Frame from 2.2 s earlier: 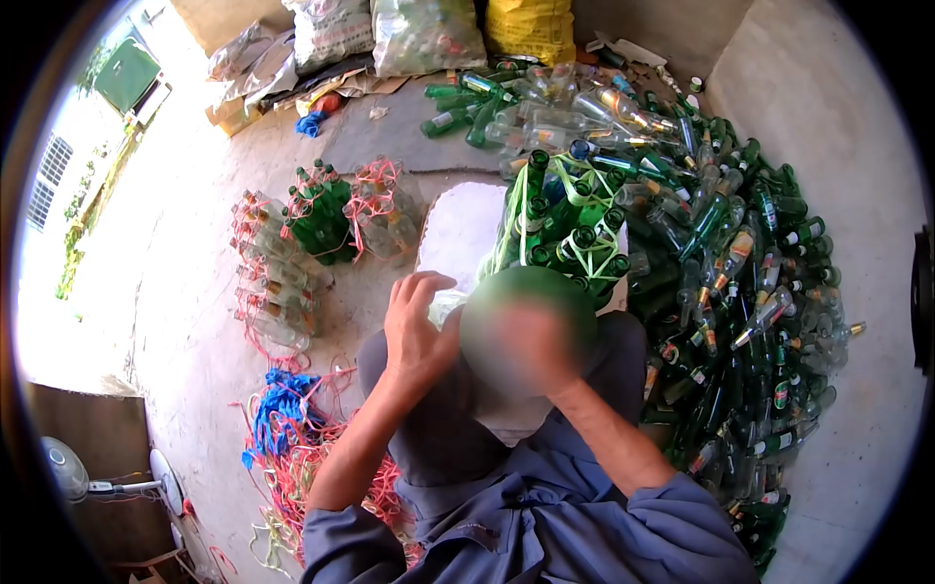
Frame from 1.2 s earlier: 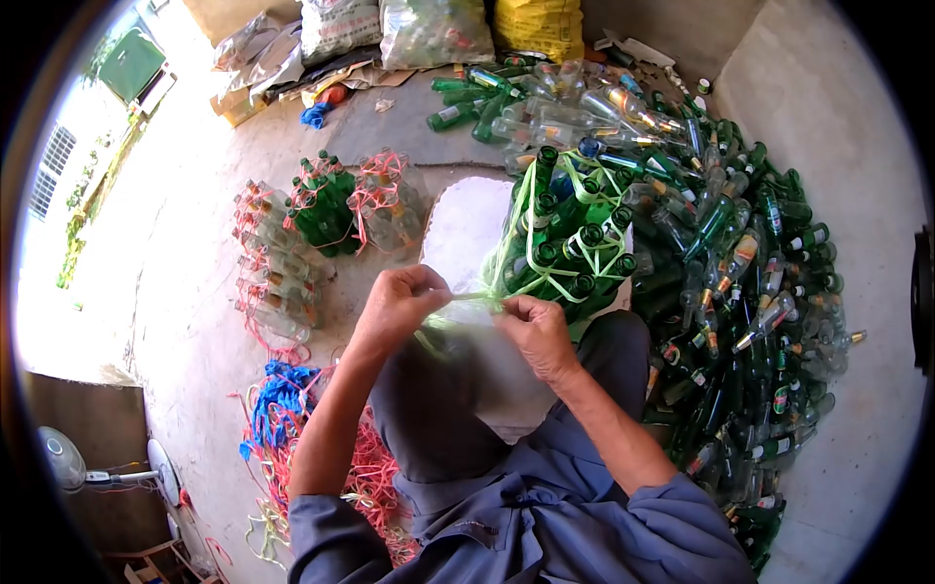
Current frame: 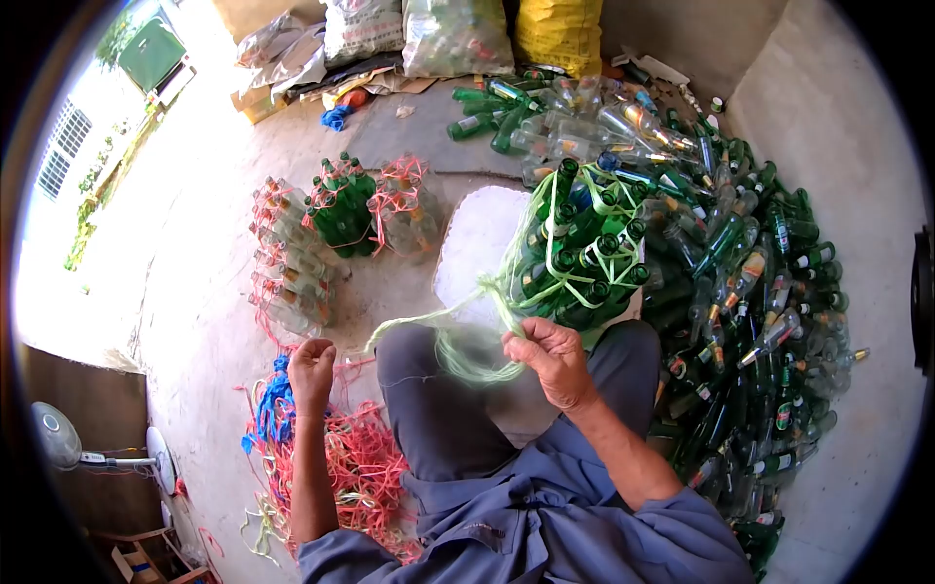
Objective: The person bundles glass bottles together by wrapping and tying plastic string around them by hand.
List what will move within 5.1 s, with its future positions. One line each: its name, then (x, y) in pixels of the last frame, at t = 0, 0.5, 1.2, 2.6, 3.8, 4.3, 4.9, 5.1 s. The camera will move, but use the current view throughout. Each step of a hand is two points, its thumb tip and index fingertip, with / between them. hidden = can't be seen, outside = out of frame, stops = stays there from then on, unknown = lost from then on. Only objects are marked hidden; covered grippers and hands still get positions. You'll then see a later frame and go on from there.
light green plastic string: (488, 289) (496, 304) (475, 261) (499, 279) (457, 289) (445, 326) (452, 324) (461, 328)
left hand: (329, 348)/(330, 344) (487, 333)/(485, 326) (454, 291)/(457, 304) (494, 308)/(488, 333) (374, 293)/(398, 320) (359, 289)/(376, 314) (424, 271)/(417, 290) (452, 292)/(444, 285)
right hand: (516, 341)/(505, 341) (467, 382)/(474, 378) (510, 226)/(503, 226) (504, 200)/(496, 210) (465, 240)/(463, 255) (480, 287)/(478, 279) (474, 293)/(472, 274) (476, 295)/(477, 284)

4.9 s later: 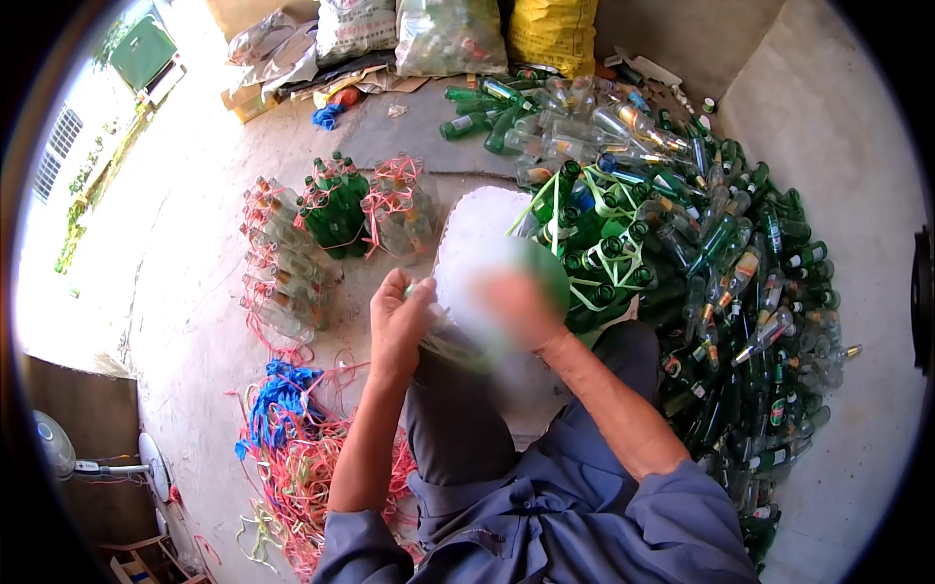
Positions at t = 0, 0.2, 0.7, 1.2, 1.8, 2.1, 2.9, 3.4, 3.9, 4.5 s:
light green plastic string: (456, 328) (464, 332) (465, 328) (472, 288) (477, 287) (476, 285) (474, 277) (472, 277) (475, 281) (477, 282)
left hand: (428, 275)/(421, 294) (456, 296)/(447, 288) (457, 292)/(462, 294) (462, 295)/(467, 292) (469, 292)/(471, 296) (468, 286)/(469, 287) (463, 279)/(463, 278) (465, 281)/(465, 277) (466, 282)/(468, 280) (467, 287)/(471, 283)
right hand: (477, 296)/(474, 277) (479, 298)/(479, 287) (485, 287)/(486, 274) (481, 287)/(482, 282) (482, 290)/(491, 288) (482, 283)/(492, 283) (489, 275)/(496, 269) (477, 273)/(481, 271) (476, 281)/(480, 283) (480, 282)/(481, 283)

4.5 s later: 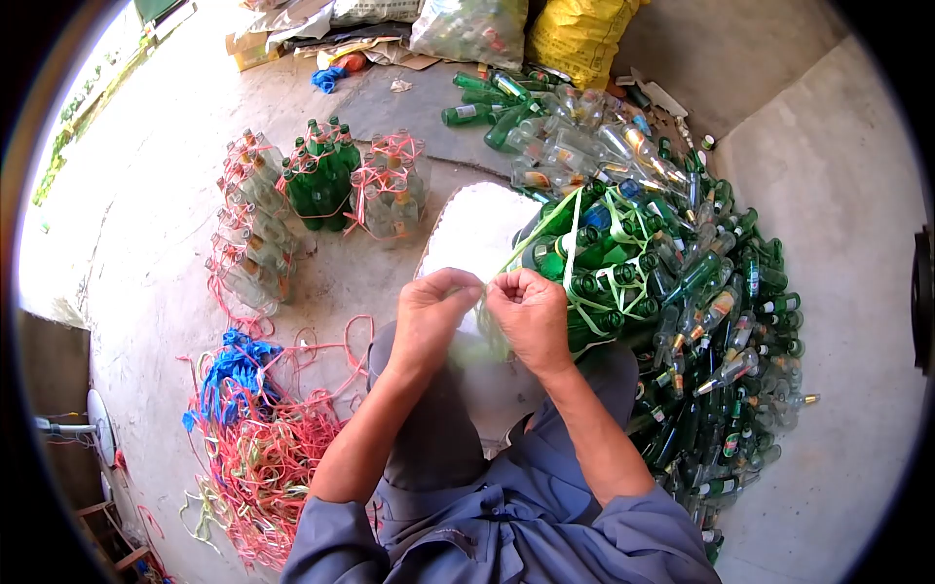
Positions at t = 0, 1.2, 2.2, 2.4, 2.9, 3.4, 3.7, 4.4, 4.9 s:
light green plastic string: (486, 289) (498, 278) (508, 263) (509, 263) (486, 270) (500, 270) (507, 276) stops
left hand: (475, 293)/(480, 289) (498, 252)/(496, 259) (501, 263)/(502, 267) (502, 267)/(504, 268) (486, 246)/(487, 250) (495, 250)/(496, 256) (504, 262)/(504, 266) (507, 283)/(504, 280) (503, 279)/(497, 277)
right hand: (489, 288)/(490, 291) (507, 300)/(508, 304) (497, 293)/(504, 278) (498, 291)/(506, 278) (487, 309)/(495, 303) (512, 280)/(513, 277) (512, 289)/(512, 288) (524, 281)/(528, 281) (513, 289)/(519, 281)

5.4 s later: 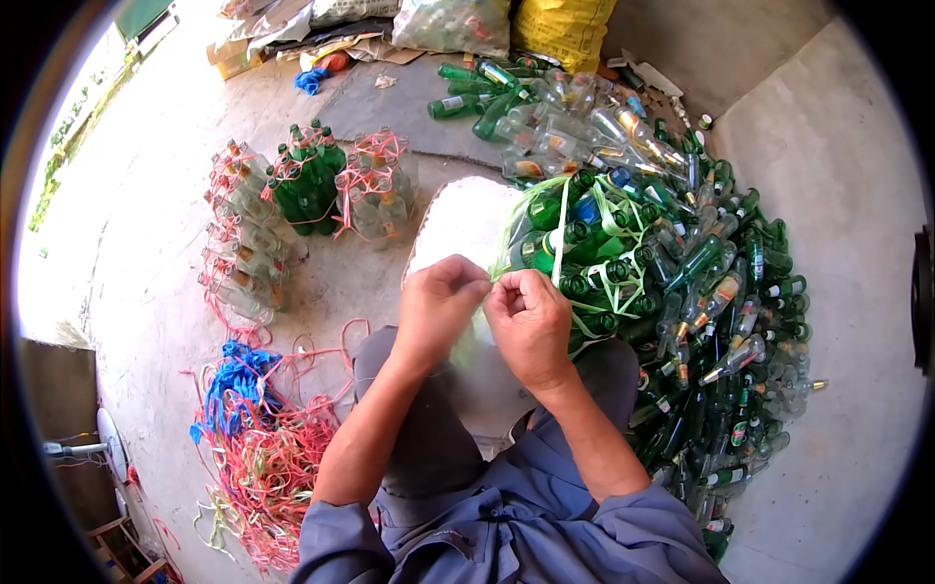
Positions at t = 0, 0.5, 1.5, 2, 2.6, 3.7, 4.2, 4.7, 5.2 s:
light green plastic string: (492, 279) (488, 281) (493, 284) (492, 299) (477, 304) (472, 300) (465, 319) (487, 317) (485, 302)
left hand: (485, 284)/(483, 283) (480, 283)/(478, 282) (480, 285)/(481, 284) (485, 302)/(481, 289) (389, 285)/(393, 276) (249, 339)/(252, 311) (312, 387)/(307, 368) (481, 364)/(461, 322) (480, 302)/(466, 277)
right hand: (492, 296)/(504, 290) (491, 295)/(498, 296) (496, 295)/(500, 283) (494, 309)/(495, 314) (497, 312)/(485, 300) (493, 356)/(481, 352) (466, 406)/(458, 400) (440, 411)/(434, 394) (443, 419)/(446, 418)

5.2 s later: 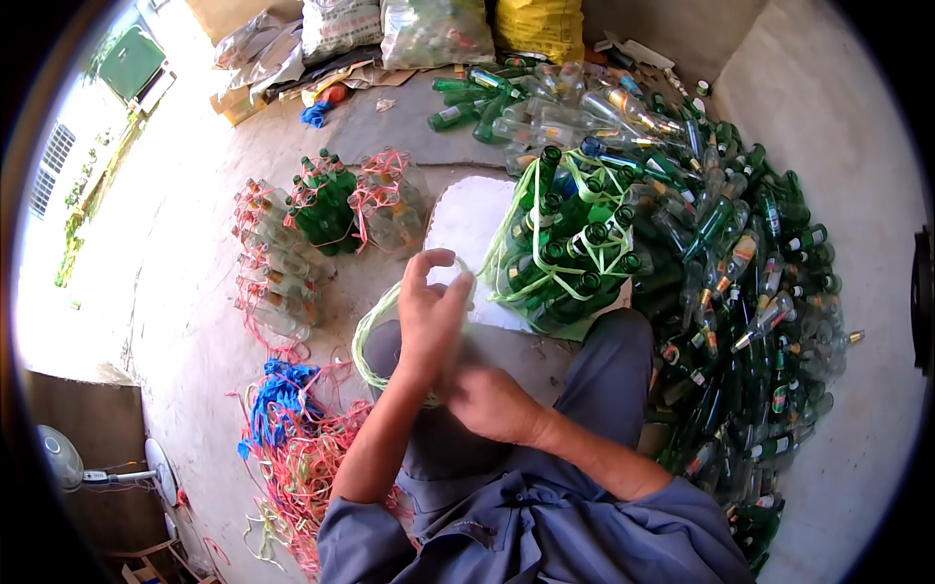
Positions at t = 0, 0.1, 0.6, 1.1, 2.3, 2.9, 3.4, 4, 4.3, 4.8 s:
light green plastic string: (470, 277) (474, 284) (486, 293) (474, 290) (486, 305) (474, 305) (470, 299) (460, 284) (459, 283) (473, 276)
left hand: (466, 278)/(452, 258) (460, 274)/(450, 255) (479, 283)/(484, 279) (471, 269)/(485, 288) (476, 278)/(487, 291) (471, 300)/(483, 288) (464, 291)/(475, 279) (463, 297)/(456, 293) (483, 292)/(488, 298) (459, 270)/(456, 270)
right hand: (444, 388)/(449, 388) (444, 391)/(448, 390) (429, 418)/(438, 409) (459, 412)/(460, 391) (480, 228)/(470, 238) (483, 292)/(480, 290) (487, 297)/(489, 284) (485, 293)/(486, 281) (483, 298)/(483, 296) (488, 293)/(484, 298)

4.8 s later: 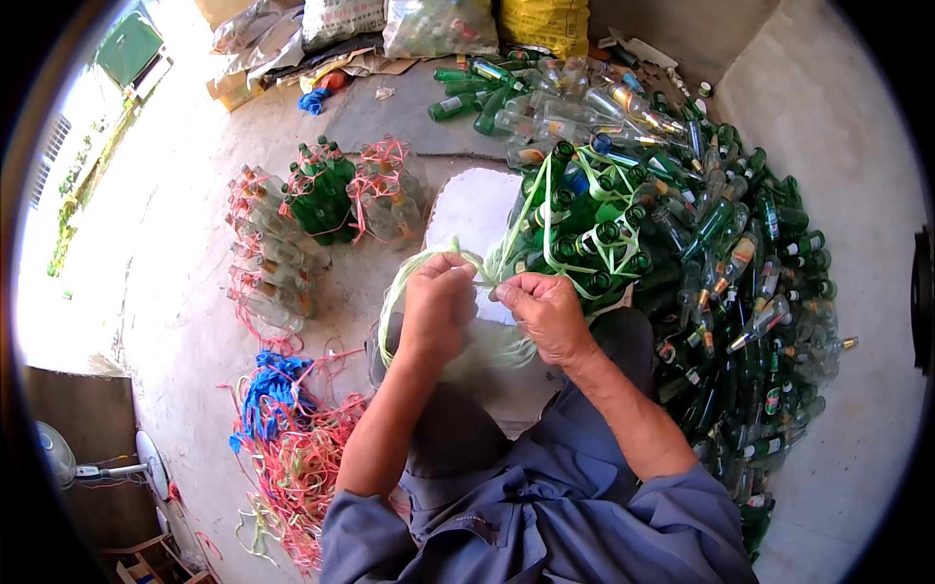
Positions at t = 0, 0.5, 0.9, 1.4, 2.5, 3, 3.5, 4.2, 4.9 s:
light green plastic string: (482, 272) (491, 273) (487, 278) (506, 238) (528, 211) (525, 233) (524, 266) (522, 278) (524, 275)
left hand: (469, 266)/(465, 265) (474, 273)/(478, 281) (415, 284)/(430, 305) (403, 192)/(421, 195) (500, 212)/(466, 253) (489, 251)/(493, 243) (513, 289)/(511, 287) stops
right hand: (498, 289)/(492, 295) (509, 278)/(504, 291) (501, 280)/(495, 301) (539, 290)/(548, 290) (536, 209)/(578, 229) (547, 198)/(579, 228) (573, 222)/(582, 259) (531, 295)/(538, 283) (534, 282)/(535, 272)

